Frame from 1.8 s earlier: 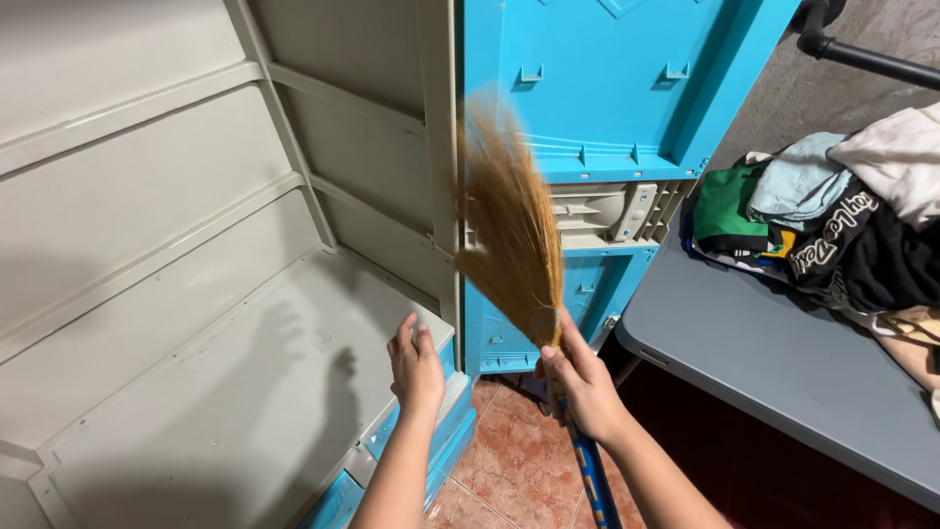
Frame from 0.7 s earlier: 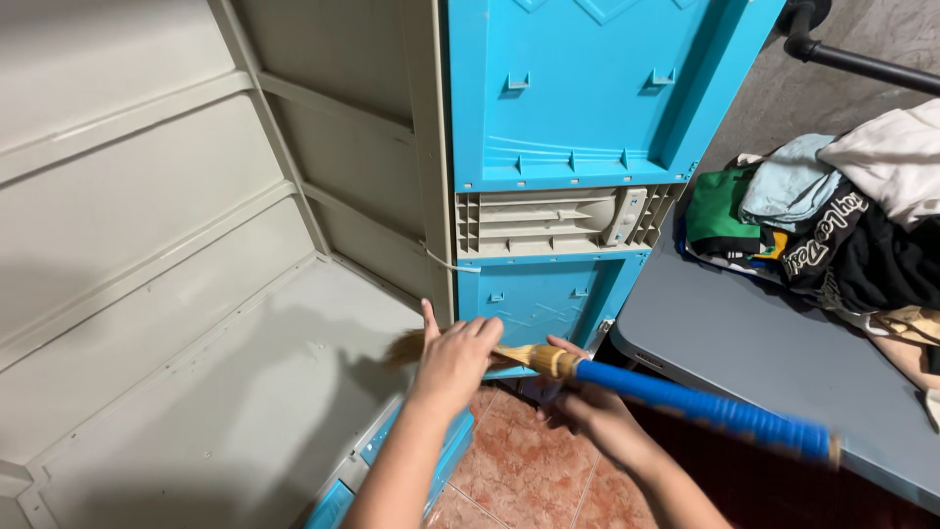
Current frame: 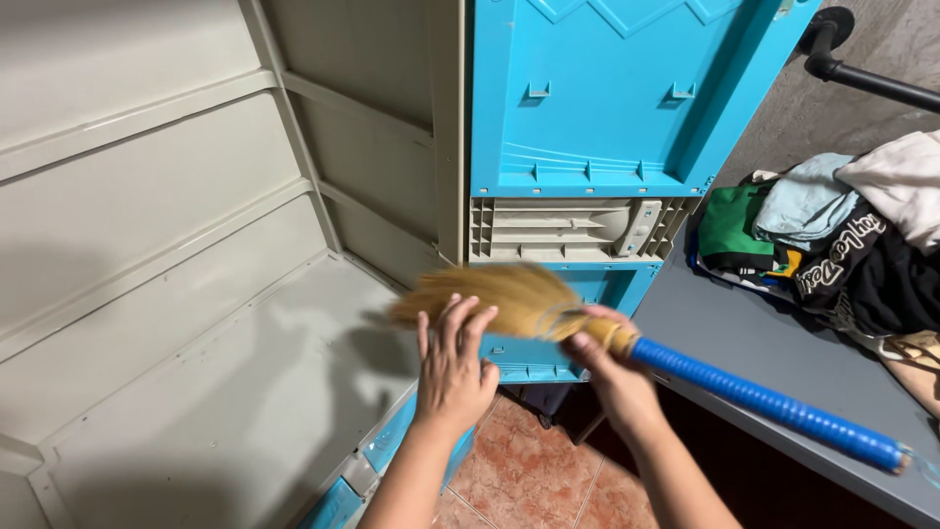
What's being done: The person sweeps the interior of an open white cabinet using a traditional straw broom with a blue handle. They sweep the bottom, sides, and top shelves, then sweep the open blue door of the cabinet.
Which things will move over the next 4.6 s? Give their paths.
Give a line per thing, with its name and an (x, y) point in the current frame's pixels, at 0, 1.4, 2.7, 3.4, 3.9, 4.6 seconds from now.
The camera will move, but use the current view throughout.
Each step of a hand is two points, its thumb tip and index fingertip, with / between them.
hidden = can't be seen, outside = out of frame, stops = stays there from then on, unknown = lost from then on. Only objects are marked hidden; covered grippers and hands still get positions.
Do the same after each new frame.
straw broom with blue handle: (576, 325) (591, 320) (524, 334) (526, 352) (512, 353) (511, 291)
left hand: (479, 358)/(487, 311) (446, 374)/(438, 322) (442, 370)/(435, 316) (427, 368)/(420, 324) stops
right hand: (584, 339)/(590, 315) (587, 331)/(604, 315) (509, 349)/(516, 336) (514, 379)/(519, 361) (515, 377)/(504, 359) (528, 352)/(510, 338)

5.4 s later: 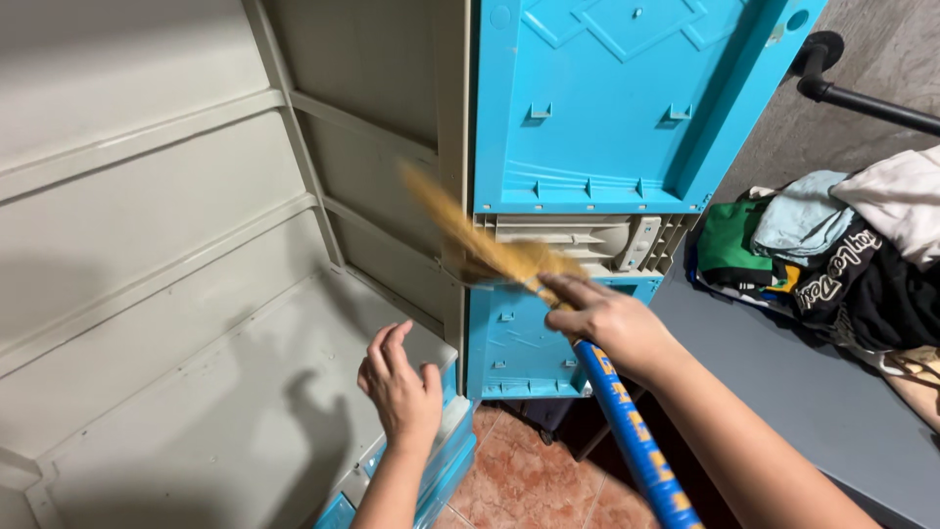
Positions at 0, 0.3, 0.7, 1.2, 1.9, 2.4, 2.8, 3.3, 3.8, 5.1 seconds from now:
straw broom with blue handle: (555, 294) (633, 267) (513, 334) (667, 333) (563, 343) (547, 366) (532, 393) (566, 346) (614, 311) (601, 329)
left hand: (423, 364)/(405, 322) (444, 356)/(437, 324) (506, 308)/(512, 302) (531, 336)/(487, 314) (461, 330)/(429, 298) (448, 337)/(417, 304) (446, 334)/(413, 303) (447, 334)/(420, 303) (450, 339)/(423, 305) (463, 349)/(439, 310)
right hand: (569, 333)/(555, 325) (631, 316)/(618, 306) (548, 384)/(534, 367) (640, 362)/(656, 342) (556, 386)/(576, 338) (549, 409)/(567, 352) (549, 428)/(547, 368) (574, 381)/(589, 327) (617, 355)/(624, 302) (610, 355)/(616, 313)

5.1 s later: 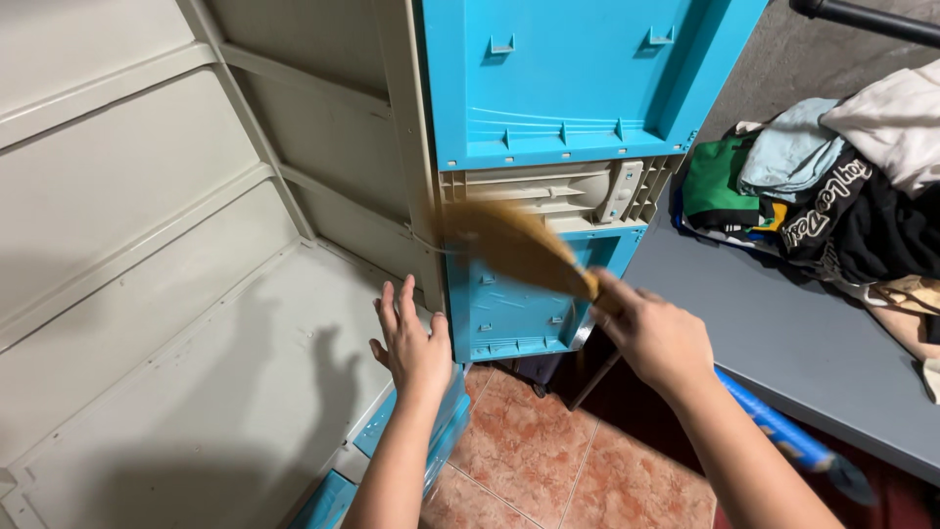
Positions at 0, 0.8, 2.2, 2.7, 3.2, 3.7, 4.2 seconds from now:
straw broom with blue handle: (579, 282) (592, 290) (531, 295) (535, 298) (581, 287) (507, 322) (515, 328)
left hand: (438, 314)/(410, 276) (447, 323)/(422, 284) (442, 325)/(416, 288) (430, 322)/(404, 284) (421, 310)/(403, 281) (407, 313)/(390, 286) (408, 318)/(390, 293)
right hand: (590, 309)/(594, 264) (595, 328)/(604, 281) (542, 313)/(540, 267) (547, 319)/(549, 279) (585, 306)/(586, 305) (516, 340)/(521, 335) (517, 356)/(529, 309)

